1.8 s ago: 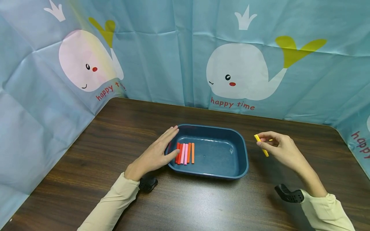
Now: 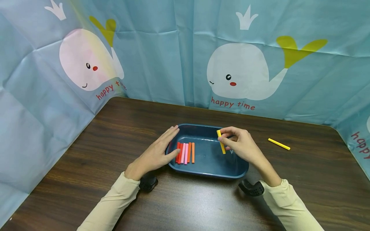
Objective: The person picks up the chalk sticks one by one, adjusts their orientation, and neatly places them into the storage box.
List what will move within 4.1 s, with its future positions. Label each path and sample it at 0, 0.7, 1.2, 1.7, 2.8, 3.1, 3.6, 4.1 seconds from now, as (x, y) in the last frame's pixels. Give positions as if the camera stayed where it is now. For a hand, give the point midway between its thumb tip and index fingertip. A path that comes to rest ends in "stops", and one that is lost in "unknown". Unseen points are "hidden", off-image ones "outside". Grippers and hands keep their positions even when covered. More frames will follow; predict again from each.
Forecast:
yellow chalk stick: (221, 142) (208, 145) (203, 148) (202, 150) (196, 153) stops
right hand: (216, 137) (203, 140) (197, 143) (197, 145) (205, 142) (213, 139) (229, 136) (242, 135)

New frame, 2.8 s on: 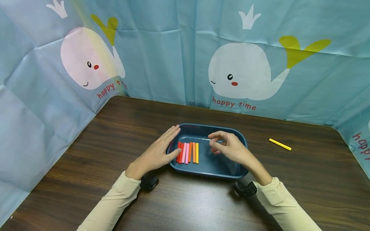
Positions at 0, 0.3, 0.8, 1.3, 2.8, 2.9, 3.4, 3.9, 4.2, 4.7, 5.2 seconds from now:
yellow chalk stick: (280, 144) (280, 144) (280, 144) (280, 144) (280, 143) (280, 143) (279, 146) (278, 145) (276, 144) (271, 144) (263, 141)
right hand: (207, 142) (215, 139) (231, 136) (244, 135) (270, 143) (271, 144) (274, 146) (272, 144) (270, 143) (265, 140) (258, 137)

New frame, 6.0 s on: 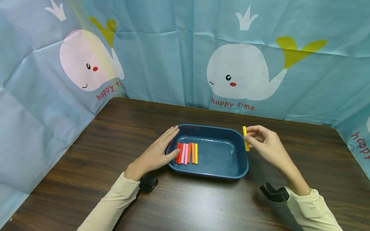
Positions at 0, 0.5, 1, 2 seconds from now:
yellow chalk stick: (246, 139) (234, 140) (220, 143) hidden
right hand: (242, 134) (230, 136) (216, 139) unknown

